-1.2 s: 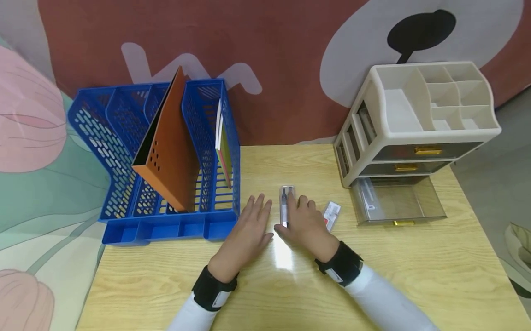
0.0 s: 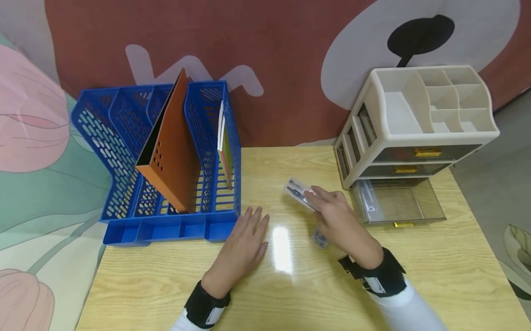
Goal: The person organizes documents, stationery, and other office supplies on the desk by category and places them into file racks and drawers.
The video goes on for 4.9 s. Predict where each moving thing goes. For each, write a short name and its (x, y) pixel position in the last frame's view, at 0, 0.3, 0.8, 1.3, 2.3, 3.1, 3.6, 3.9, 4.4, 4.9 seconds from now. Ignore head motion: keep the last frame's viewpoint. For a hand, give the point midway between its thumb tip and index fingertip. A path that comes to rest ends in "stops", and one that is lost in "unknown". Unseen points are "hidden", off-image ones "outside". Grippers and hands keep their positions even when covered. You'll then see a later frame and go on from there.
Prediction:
clear case with dark compass: (304, 196) (327, 191) (372, 197) (399, 204) (386, 197) (380, 197) (384, 198) stops
clear case with blue compass: (320, 235) (320, 235) (320, 235) (320, 235) (320, 235) (320, 235) (320, 235) (329, 230) (319, 226) (311, 213)
left hand: (269, 231) (269, 232) (272, 234) (277, 241) (283, 244) (279, 233) (282, 226) (284, 224) (284, 220) (292, 217)
right hand: (312, 203) (336, 200) (384, 209) (410, 212) (386, 197) (379, 203) (349, 212) (333, 216) (323, 221) (315, 213)

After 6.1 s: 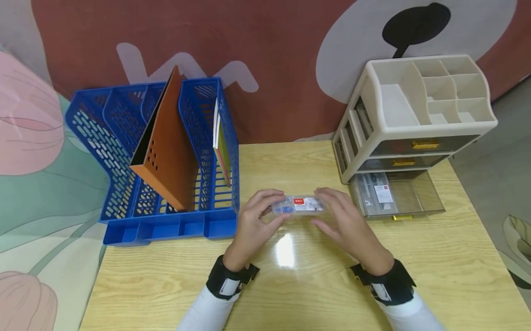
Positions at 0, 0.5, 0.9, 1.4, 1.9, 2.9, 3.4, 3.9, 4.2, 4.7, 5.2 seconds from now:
clear case with blue compass: (299, 205) (299, 210) (297, 206) (295, 208) (310, 209) (384, 196) (403, 187) (400, 184) (398, 187) (396, 189) (399, 192)
left hand: (290, 208) (288, 204) (286, 197) (287, 198) (286, 199) (263, 215) (262, 223) (260, 224) (260, 225) (261, 225) (269, 225)
right hand: (316, 208) (312, 212) (314, 211) (304, 214) (317, 217) (390, 206) (407, 194) (403, 187) (404, 187) (404, 187) (418, 196)

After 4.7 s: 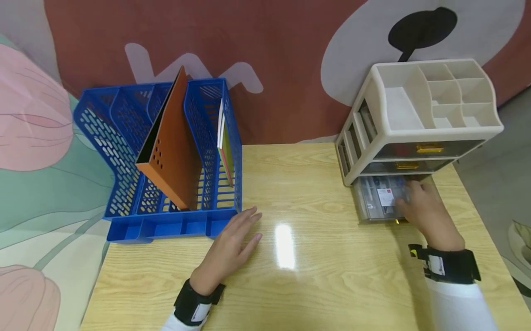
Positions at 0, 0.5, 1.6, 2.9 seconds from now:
translucent drawer with gold handle: (399, 200) (399, 200) (399, 200) (392, 183)
right hand: (407, 191) (421, 200) (414, 222) (404, 188)

